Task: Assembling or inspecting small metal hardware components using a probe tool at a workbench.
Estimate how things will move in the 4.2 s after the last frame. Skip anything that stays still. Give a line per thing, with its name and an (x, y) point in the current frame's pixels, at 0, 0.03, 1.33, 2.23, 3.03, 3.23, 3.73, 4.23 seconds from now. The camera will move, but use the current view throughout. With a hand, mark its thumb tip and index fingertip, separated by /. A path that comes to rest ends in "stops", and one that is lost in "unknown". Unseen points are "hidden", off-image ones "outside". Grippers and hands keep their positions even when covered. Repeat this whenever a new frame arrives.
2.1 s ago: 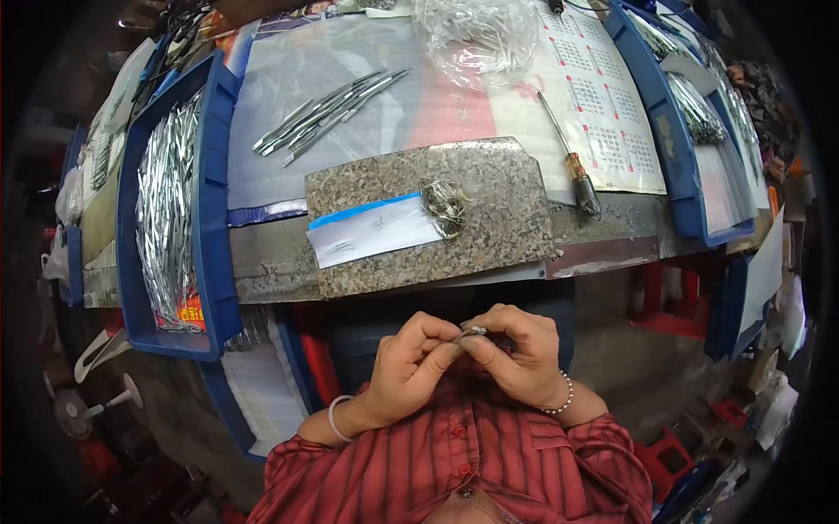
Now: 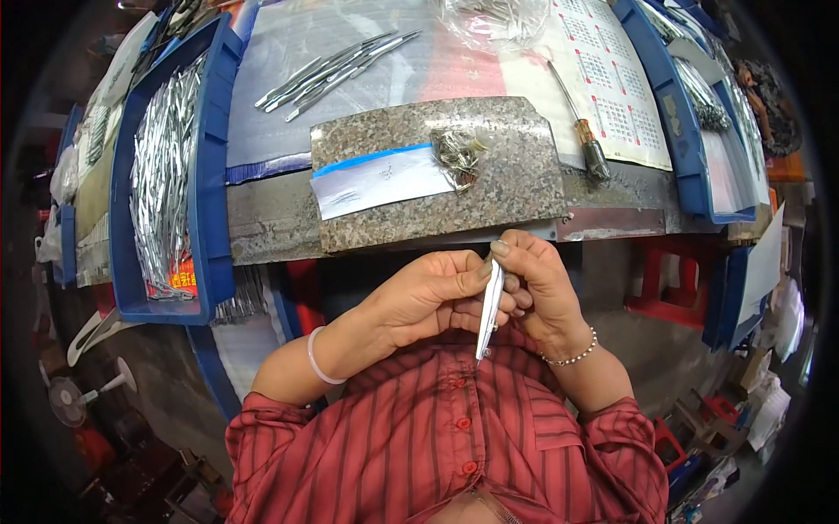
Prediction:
slim silver metal piece: (486, 309) (486, 308) (547, 285) (499, 305) (474, 297) (439, 315) (276, 334) hidden
slim silver metal piece: (494, 307) (494, 306) (566, 274) (719, 97) hidden hidden hidden hidden
left hand: (486, 267)/(497, 285) (485, 267)/(495, 284) (540, 274)/(533, 270) (494, 286)/(496, 272) (456, 314)/(454, 293) (426, 333)/(423, 315) (282, 352)/(282, 346) (235, 289)/(232, 287)
right hand: (500, 243)/(507, 262) (500, 242)/(507, 261) (592, 250)/(584, 255) (708, 97)/(706, 96) (487, 293)/(479, 281) (439, 311)/(433, 300) (398, 335)/(397, 327) (410, 340)/(408, 330)

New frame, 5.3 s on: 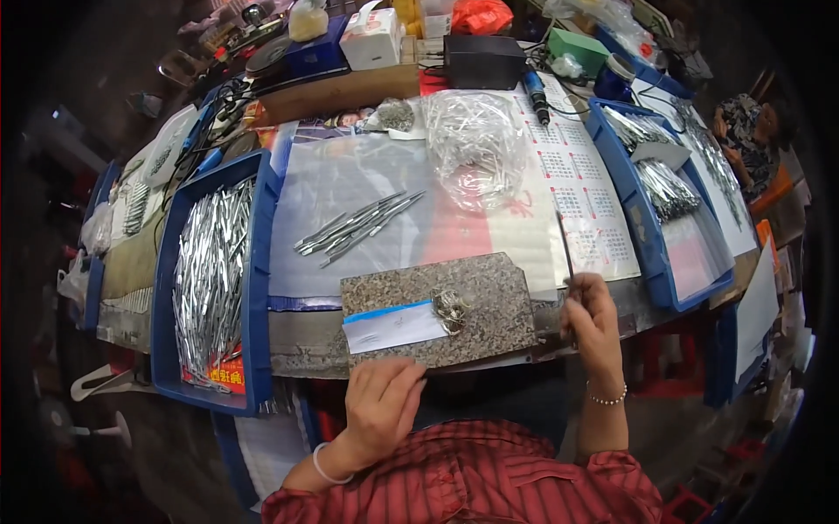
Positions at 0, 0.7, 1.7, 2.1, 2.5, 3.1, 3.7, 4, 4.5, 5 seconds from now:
screwdriver with dark and amber handle: (572, 272) (460, 282) (492, 292) (509, 296) (493, 298) (494, 268) (493, 279) (560, 276) (572, 301) (568, 302)
left hand: (417, 385)/(420, 369) (415, 361)/(413, 338) (409, 370)/(410, 357) (426, 399)/(426, 387) (414, 376)/(409, 364) (402, 354)/(392, 338) (387, 417)/(390, 406) (345, 363)/(319, 336) (378, 364)/(350, 332) (369, 365)/(336, 331)
right hand: (567, 301)/(568, 288) (462, 311)/(470, 297) (480, 318)/(484, 306) (489, 320)/(483, 304) (481, 324)/(477, 310) (481, 298)/(479, 294) (479, 298)/(478, 291) (528, 300)/(525, 292) (543, 321)/(539, 312) (546, 317)/(542, 310)

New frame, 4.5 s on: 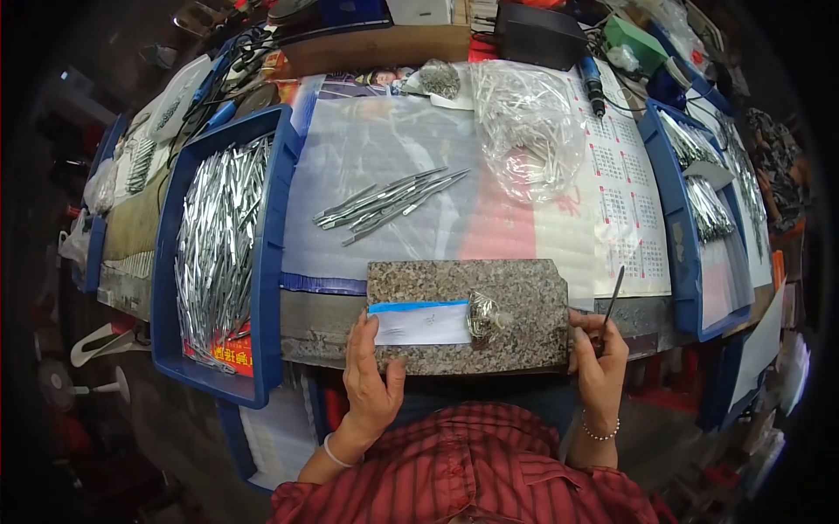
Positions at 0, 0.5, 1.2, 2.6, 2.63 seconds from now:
screwdriver with dark and amber handle: (608, 314) (604, 313) hidden (513, 345) (511, 344)
speckled granite slab: (468, 317) (474, 312) (525, 316) stops
left hand: (400, 357)/(371, 322) (390, 358)/(356, 319) (442, 406)/(438, 350) (346, 192)/(338, 194) (335, 193)/(329, 193)
right hand: (578, 331)/(575, 321) (581, 327)/(577, 319) (532, 402)/(517, 402) (518, 377)/(509, 370) (512, 376)/(503, 370)

